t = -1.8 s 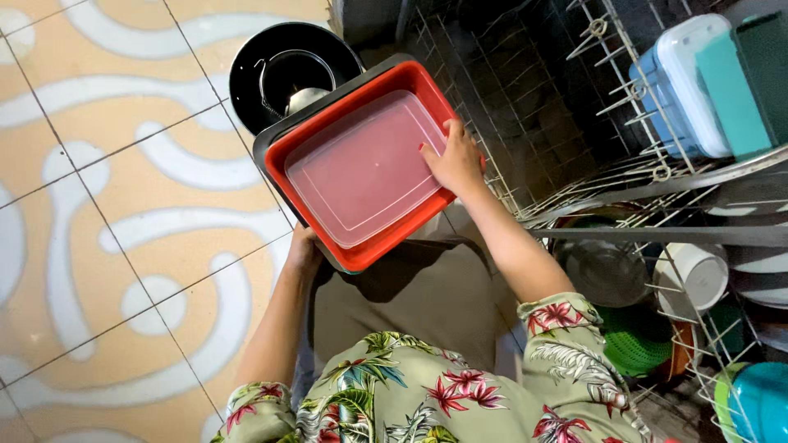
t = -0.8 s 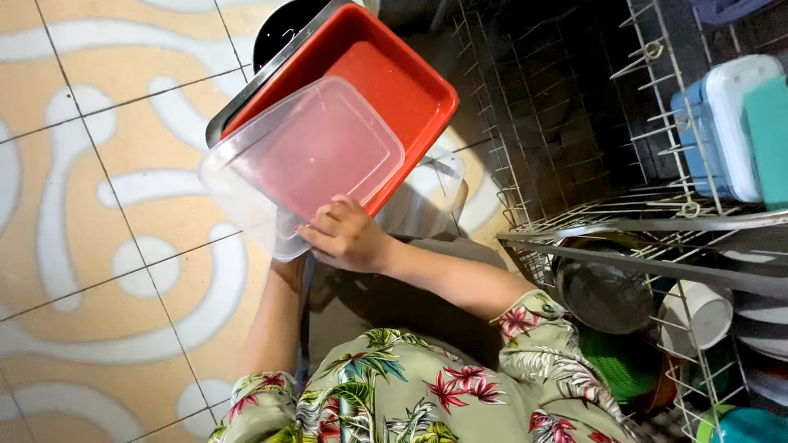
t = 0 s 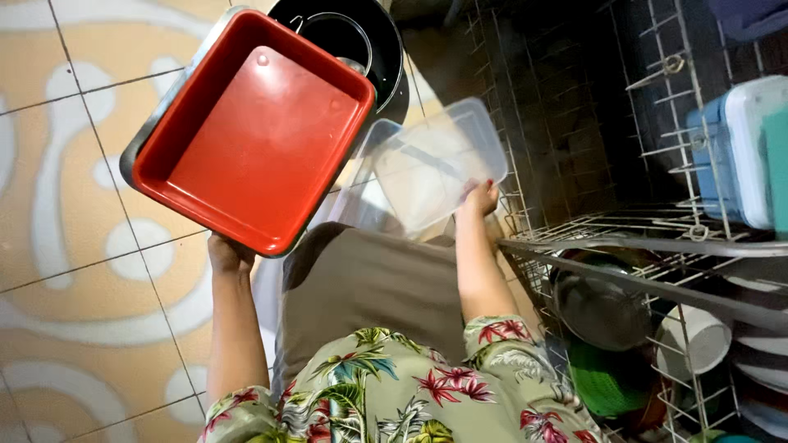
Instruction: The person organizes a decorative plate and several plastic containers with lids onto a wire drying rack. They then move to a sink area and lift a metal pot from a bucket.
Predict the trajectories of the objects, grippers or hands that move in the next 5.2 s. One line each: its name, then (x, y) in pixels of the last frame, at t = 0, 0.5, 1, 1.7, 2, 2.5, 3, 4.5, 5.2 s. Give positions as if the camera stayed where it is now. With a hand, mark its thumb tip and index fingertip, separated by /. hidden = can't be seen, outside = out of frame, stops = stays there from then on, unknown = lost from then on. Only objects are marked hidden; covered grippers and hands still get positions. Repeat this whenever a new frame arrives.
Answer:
clear plastic lid: (437, 166) (390, 196) (404, 190) (360, 81) (333, 58) (335, 43) stops
red plastic tray: (255, 133) (237, 133) (249, 128) (225, 163) (222, 169) (264, 153) (347, 160) hidden hidden
green plastic tray: hidden hidden hidden hidden hidden hidden (322, 283) (485, 127) (518, 52)
metal baking tray: (176, 92) (144, 94) (153, 89) (127, 120) (126, 125) (174, 91) (227, 174) (337, 180) (390, 130)
clear plastic container with blue clip: (376, 185) (396, 187) (407, 177) (367, 81) (346, 57) (343, 37) stops
left hand: (226, 218)/(233, 203) (207, 228)/(218, 210) (213, 224)/(224, 203) (193, 255)/(205, 233) (193, 262)/(199, 242) (219, 241)/(223, 219) (286, 230)/(295, 215) (301, 235)/(298, 215) (359, 141)/(362, 137)
right hand: (490, 178)/(489, 173) (439, 207)/(462, 190) (465, 194)/(466, 193) (414, 119)/(411, 120) (388, 114)/(389, 111) (423, 136)/(432, 111) (423, 234)/(414, 216) (557, 135)/(538, 137) (571, 122)/(561, 111)

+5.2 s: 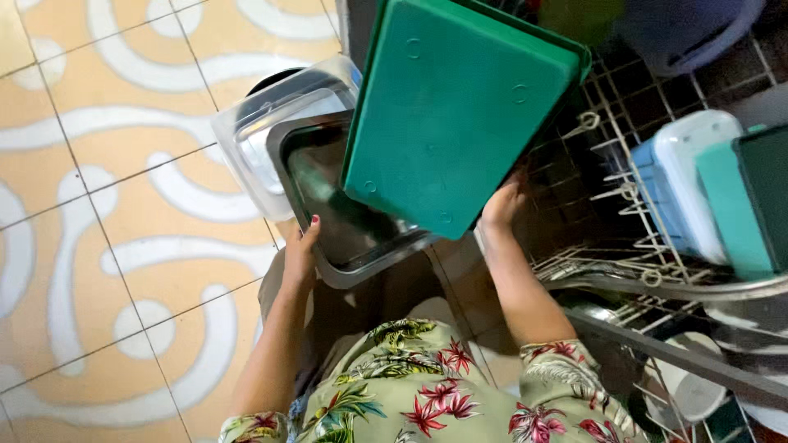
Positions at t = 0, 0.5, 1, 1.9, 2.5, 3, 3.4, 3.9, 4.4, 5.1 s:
red plastic tray: hidden (336, 234) (346, 185) (328, 210) (355, 191) (355, 195) (369, 203) (398, 225) (414, 236) hidden
green plastic tray: (458, 113) (338, 322) (320, 271) (430, 162) (365, 234) (311, 295) (372, 276) (395, 290) (413, 271) hidden
metal baking tray: (345, 203) (333, 146) (286, 273) (274, 257) (266, 246) (372, 275) (381, 282) (407, 294) (419, 279) (421, 142)
left hand: (314, 220)/(321, 212) (272, 224)/(298, 218) (251, 233)/(286, 219) (272, 232)/(293, 223) (253, 233)/(289, 225) (267, 237)/(294, 224) (252, 236)/(276, 218) (281, 269)/(321, 218) (358, 285)/(357, 243) (341, 112)/(350, 121)
right hand: (519, 172)/(512, 160) (408, 247)/(417, 225) (390, 235)/(401, 211) (365, 266)/(376, 256) (439, 175)/(446, 147) (437, 184)/(448, 156) (452, 207)/(443, 183) (476, 231)/(463, 207) (477, 238)/(472, 237) (494, 190)/(486, 196)

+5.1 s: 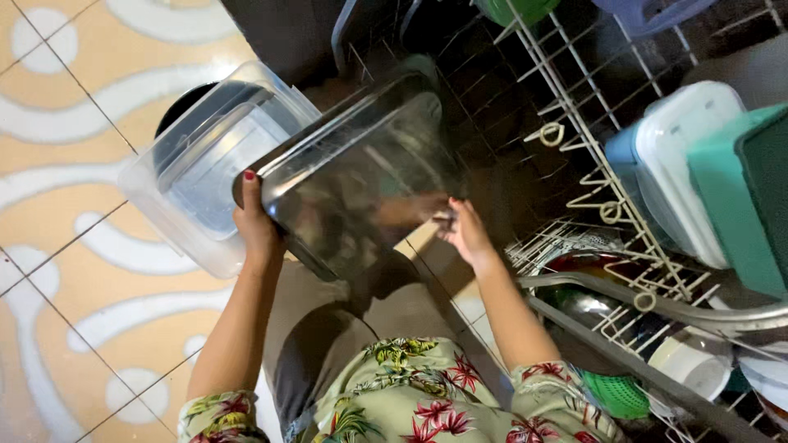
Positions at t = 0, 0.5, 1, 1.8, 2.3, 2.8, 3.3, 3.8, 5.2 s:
clear plastic lid: (222, 175) (222, 175) (222, 175) (222, 175) (222, 175) (239, 207) (235, 238) hidden (480, 135)
metal baking tray: (357, 178) (411, 94) (431, 36) (421, 33) (414, 48) stops
clear plastic container with blue clip: (222, 170) (222, 170) (222, 170) (222, 170) (222, 172) (237, 216) (222, 232) (258, 248) (484, 139)
left hand: (248, 174)/(267, 172) (305, 83)/(321, 89) (371, 24)/(378, 31) (396, 71)/(376, 50) (345, 156)/(335, 145) (316, 277)/(287, 233) (303, 244)/(288, 231) (279, 387)/(283, 361) (407, 153)/(415, 143)
right hand: (456, 198)/(450, 201) (472, 158)/(456, 156) (473, 94)/(458, 90) (457, 82)/(464, 74) (418, 127)/(425, 116) (332, 209)/(337, 192) (287, 232)/(290, 221) (341, 222)/(325, 226) (549, 123)/(525, 111)

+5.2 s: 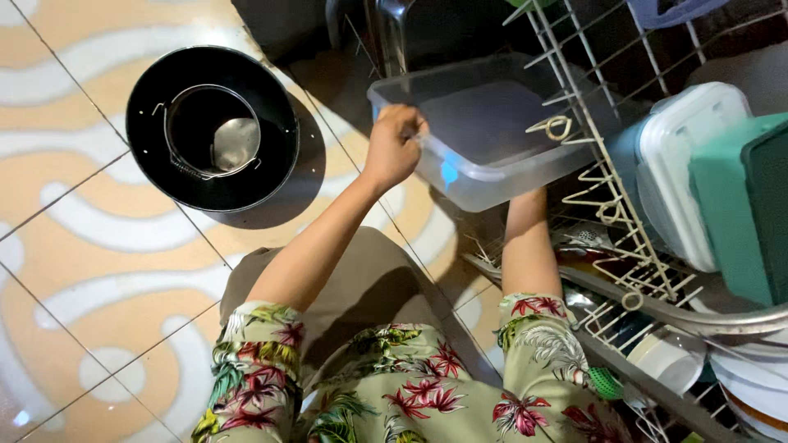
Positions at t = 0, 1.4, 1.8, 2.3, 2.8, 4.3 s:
clear plastic lid: (483, 126) (457, 216) (408, 253) (343, 144) stops
clear plastic container with blue clip: (486, 129) (467, 215) (412, 251) (381, 132) (450, 65) (474, 61)
left hand: (407, 139)/(416, 130) (405, 304)/(398, 289) (327, 348)/(325, 335) (268, 183)/(303, 164) (373, 78)/(385, 78) (350, 190)/(339, 195)
right hand: (552, 117)/(528, 102) (513, 152)/(497, 143) (465, 188)/(458, 180) (485, 106)/(500, 76) (495, 102)/(526, 90) (381, 191)/(385, 174)

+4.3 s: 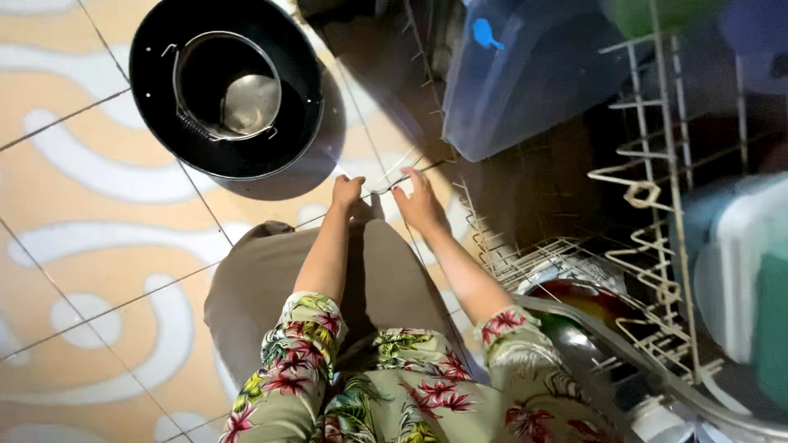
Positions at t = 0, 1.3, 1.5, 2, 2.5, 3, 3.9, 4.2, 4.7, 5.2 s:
clear plastic lid: (357, 141) (353, 105) (392, 75) (445, 64) hidden hidden hidden hidden hidden hidden
clear plastic container with blue clip: (529, 68) (529, 68) (529, 68) (529, 63) (538, 60) (528, 50) (529, 57) stops
black wok: (227, 84) (227, 84) (227, 84) (227, 84) (227, 84) (227, 84) (225, 114) (228, 178) (217, 250) (58, 346)
metal pot with wire handle: (227, 86) (227, 86) (227, 86) (227, 86) (227, 86) (227, 86) (222, 97) (219, 154) (159, 315) outside
left hand: (363, 176)/(349, 178) (306, 164)/(304, 143) (329, 116)/(331, 92) (470, 4)/outside (471, 25)/outside (250, 136)/(223, 145) (227, 201)/(230, 213) (200, 283)/(207, 294) (183, 356)/(188, 369) outside
right hand: (398, 188)/(406, 170) (413, 219)/(416, 203) (447, 194)/(460, 181) (489, 153)/(525, 138) (485, 154)/(519, 137) (480, 154)/(514, 139) (367, 221)/(395, 196) (259, 349)/(254, 338) outside/(156, 410) outside

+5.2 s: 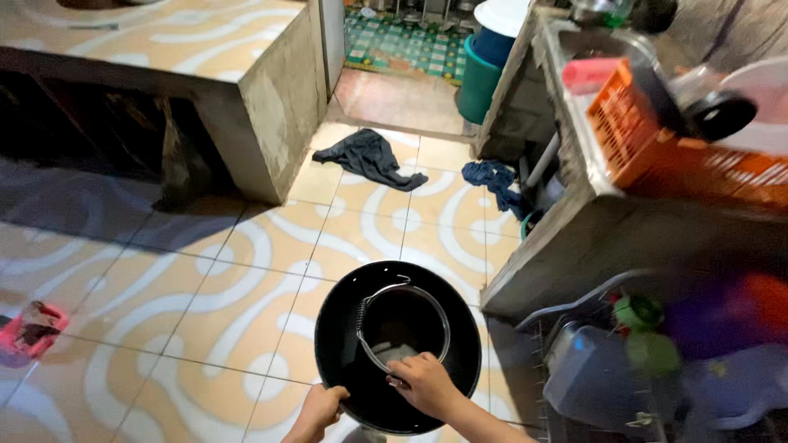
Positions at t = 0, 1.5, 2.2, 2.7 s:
black wok: (398, 347) (494, 125) (501, 52) (515, 1)
metal pot with wire handle: (404, 330) (576, 60) outside outside
left hand: (346, 393)/(344, 401) (442, 154)/(437, 160) (454, 57)/(449, 61) (468, 6)/(466, 11)
right hand: (390, 386)/(390, 371) (658, 20)/(650, 27) outside outside

